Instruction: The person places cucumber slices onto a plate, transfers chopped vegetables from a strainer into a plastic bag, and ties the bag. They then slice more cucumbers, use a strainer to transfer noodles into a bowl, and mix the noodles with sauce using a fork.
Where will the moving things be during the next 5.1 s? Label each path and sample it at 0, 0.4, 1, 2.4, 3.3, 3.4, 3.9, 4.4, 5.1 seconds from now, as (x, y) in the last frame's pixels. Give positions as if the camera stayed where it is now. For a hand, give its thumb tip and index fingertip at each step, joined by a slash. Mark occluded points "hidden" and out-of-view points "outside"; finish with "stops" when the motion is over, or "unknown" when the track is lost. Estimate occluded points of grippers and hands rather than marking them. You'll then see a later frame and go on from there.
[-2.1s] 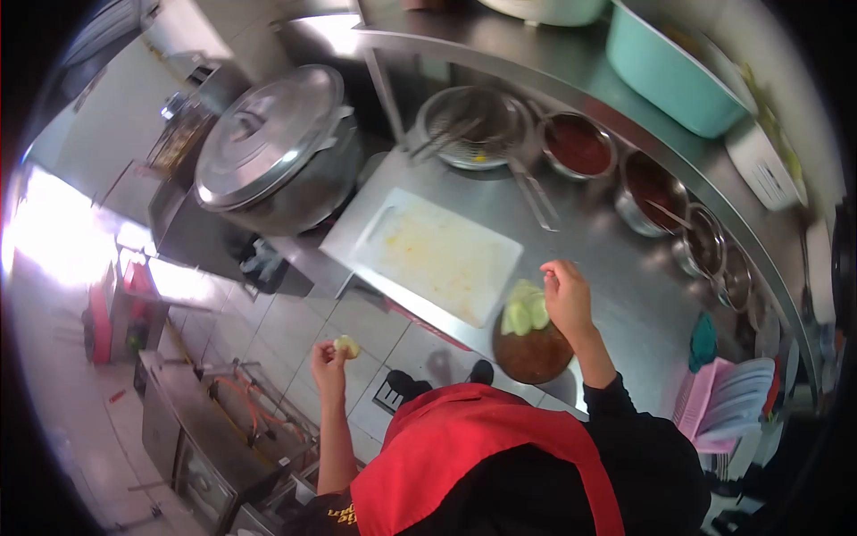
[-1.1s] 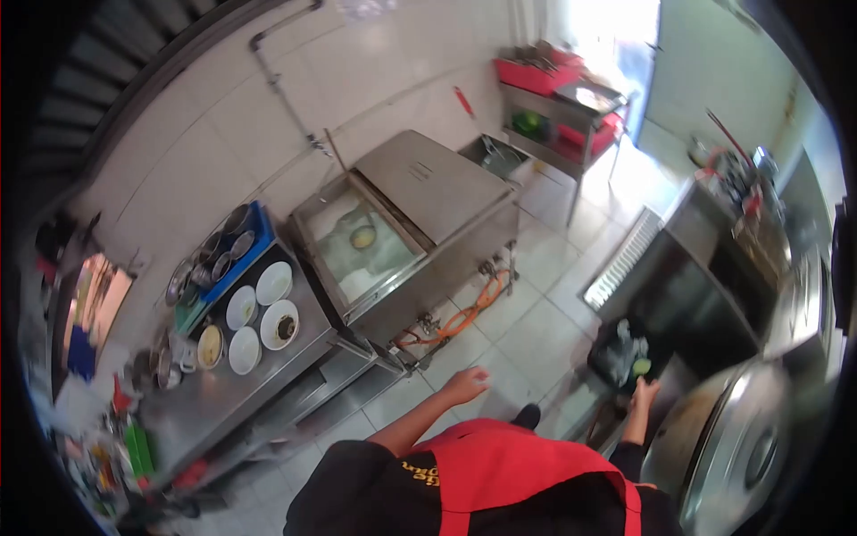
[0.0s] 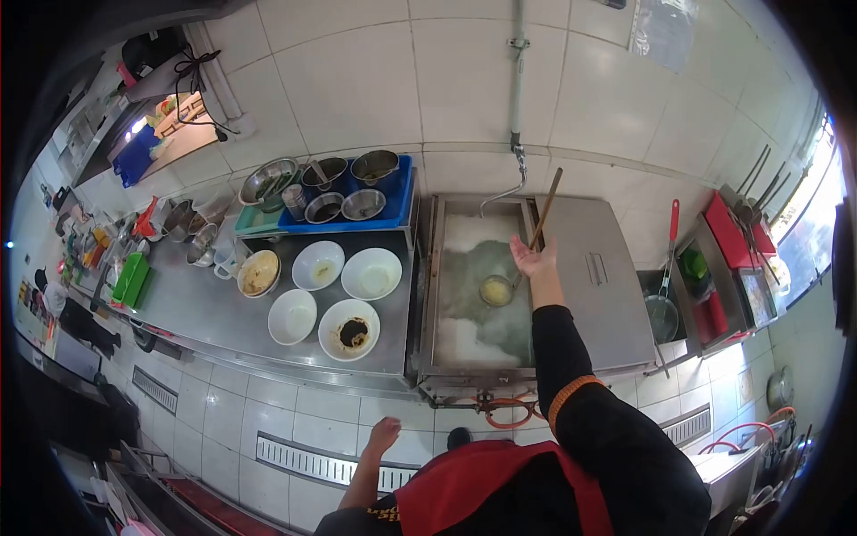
noodle strainer with wooden handle: (497, 289) (499, 277) (501, 244) (498, 236) (522, 289) (521, 279) (517, 264) (504, 217) (468, 203)
white bowl with dark sauce: (349, 330) (349, 330) (349, 330) (362, 338) (431, 323) (435, 326) (453, 316) (475, 293) (493, 278)
portion of yellow noodles: (495, 291) (499, 278) (503, 247) (504, 245) (524, 297) (523, 287) (521, 274) (510, 238) (478, 283)
left hand: (399, 427)/(398, 424) (404, 452)/(405, 450) (404, 433)/(403, 427) (358, 364)/(366, 358) (410, 340)/(421, 333) (413, 342)/(425, 335) (425, 328)/(432, 321) (442, 296)/(456, 292) (451, 276)/(476, 277)
right hand: (550, 238)/(523, 239) (508, 230)/(506, 232) (562, 224)/(560, 229) (595, 286)/(585, 290) (586, 311)/(579, 310) (595, 313)/(588, 314) (594, 312)/(589, 311) (607, 343)/(602, 332) (559, 371)/(561, 362)

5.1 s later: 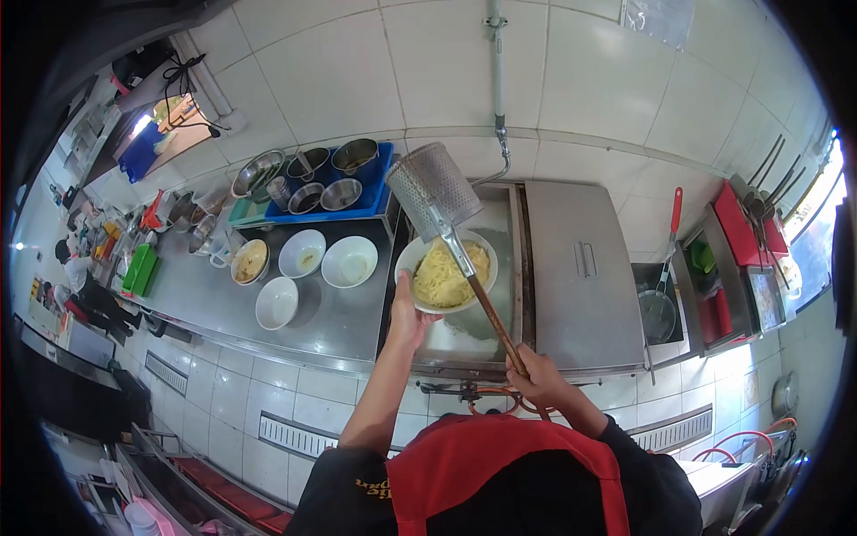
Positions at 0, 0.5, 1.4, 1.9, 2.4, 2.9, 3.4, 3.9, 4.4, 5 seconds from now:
noodle strainer with wooden handle: (435, 192) (450, 185) (663, 301) (657, 289) hidden hidden hidden hidden hidden hidden
white bowl with dark sauce: (446, 272) (447, 273) (480, 300) (445, 313) (383, 360) (331, 423) (264, 399) (207, 334) (194, 317) (244, 293)
portion of yellow noodles: (449, 273) (449, 274) (468, 303) (433, 320) (377, 368) (338, 424) (279, 401) (223, 337) (208, 320) (251, 296)
metal fork: hidden hidden hidden hidden hidden hidden hidden hidden (183, 225) (258, 286)
left hand: (400, 269)/(431, 270) (400, 276)/(421, 268) (425, 300)/(441, 293) (390, 327)/(403, 314) (343, 390)/(354, 369) (310, 455)/(317, 434) (250, 423)/(262, 407) (202, 349)/(216, 340) (189, 328)/(206, 325) (230, 292)/(256, 292)
right hand: (510, 374)/(514, 364) (536, 363)/(536, 353) (705, 329)/(699, 329) (695, 211)/(682, 212) (537, 142)/(540, 125) (512, 131)/(507, 128) (460, 101)/(458, 86) (225, 234)/(232, 226) (184, 224)/(187, 225) (268, 276)/(266, 272)

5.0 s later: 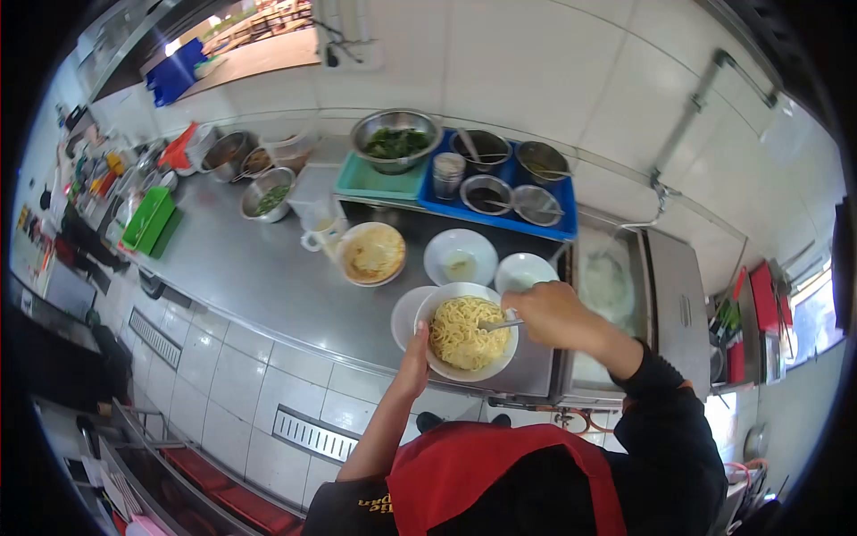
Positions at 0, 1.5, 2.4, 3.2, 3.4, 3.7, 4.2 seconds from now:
white bowl with dark sauce: (466, 331) (516, 356) stops
portion of yellow noodles: (469, 332) (519, 355) (519, 355) (541, 350) (525, 354) (505, 357) (516, 355)
metal fork: (499, 324) (557, 338) (564, 335) (585, 328) (564, 330) (534, 353) (542, 346)
left hand: (420, 321)/(441, 316) (461, 357)/(478, 350) (406, 378)/(423, 367) (486, 403)/(492, 389) (464, 395)/(467, 386) (448, 400)/(451, 392) (442, 395)/(444, 386)
right hand: (524, 313)/(520, 307) (567, 334)/(570, 330) (581, 331)/(590, 330) (611, 326)/(617, 320) (582, 331)/(590, 325) (537, 355)/(544, 353) (559, 342)/(563, 341)

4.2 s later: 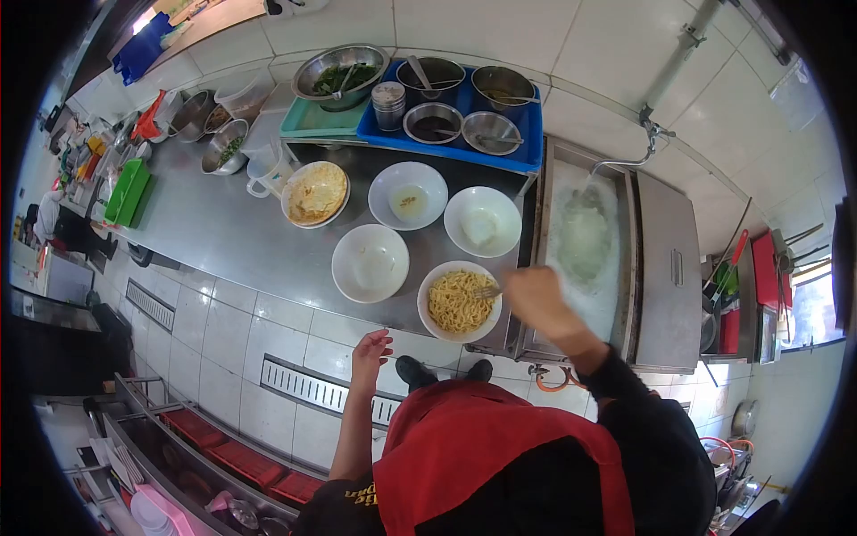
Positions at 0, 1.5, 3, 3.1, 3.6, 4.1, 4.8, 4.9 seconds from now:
metal fork: (490, 292) (489, 304) (473, 307) (483, 305) (480, 305) (501, 281) (486, 308) (485, 310)
left hand: (383, 343)/(387, 333) (376, 347)/(379, 337) stops
right hand: (511, 289)/(516, 289) (510, 302)/(509, 298) (483, 309)/(490, 306) (494, 308)/(500, 306) (485, 306)/(491, 304) (524, 280)/(529, 273) (513, 304)/(514, 300) (514, 314)/(511, 306)

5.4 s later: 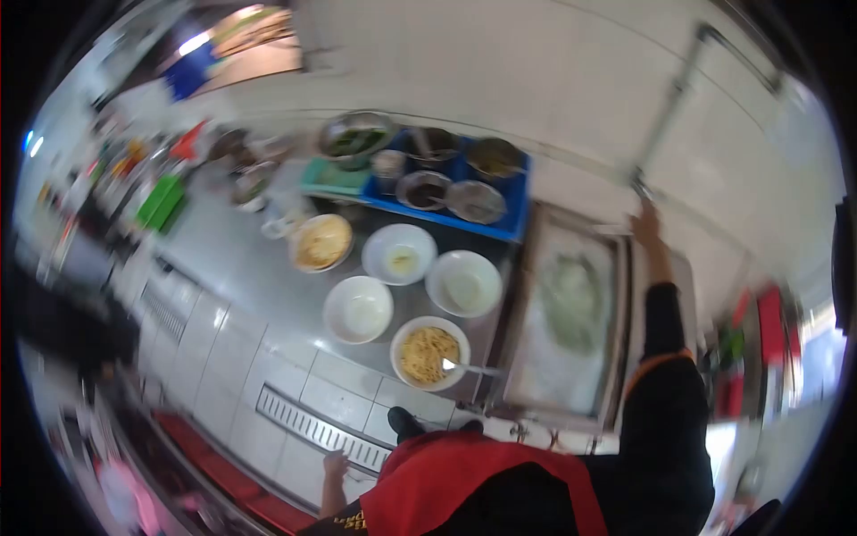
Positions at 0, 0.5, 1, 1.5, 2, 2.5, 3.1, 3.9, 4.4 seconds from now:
white bowl with dark sauce: (430, 354) (430, 354) (430, 353) (353, 373) (206, 343) (183, 279) (220, 233) (214, 222) (214, 222)
portion of yellow noodles: (428, 355) (428, 355) (429, 351) (373, 371) (227, 346) (194, 287) (226, 237) (213, 223) (213, 223)
metal fork: (467, 368) (467, 368) (467, 368) (388, 366) (233, 322) (202, 264) (220, 229) stops
red cloth: (188, 141) (188, 141) (188, 141) (188, 141) (188, 141) (188, 141) (188, 141) (197, 139) (219, 126)
left hand: (343, 453)/(344, 450) (371, 478)/(371, 474) (420, 381)/(419, 364) (334, 399)/(346, 380) (206, 370)/(211, 355) (181, 298)/(187, 290) (202, 241)/(212, 237) (187, 150)/(185, 149) (192, 128)/(193, 120)
right hand: (628, 216)/(642, 196) (641, 186)/(647, 192) (509, 394)/(502, 360) (387, 358)/(384, 358) (228, 298)/(226, 306) (198, 247)/(199, 252) (226, 246)/(237, 238) (208, 258)/(216, 264) (215, 259)/(224, 268)

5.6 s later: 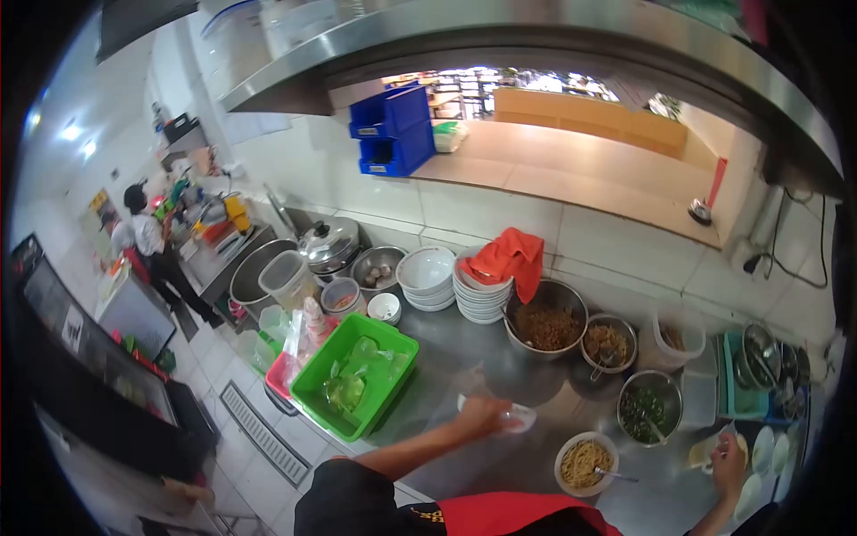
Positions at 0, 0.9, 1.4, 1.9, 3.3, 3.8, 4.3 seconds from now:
left hand: (519, 424)/(505, 413) (383, 160)/(382, 161) unknown
right hand: (711, 455)/(722, 439) (534, 418)/(553, 398) unknown

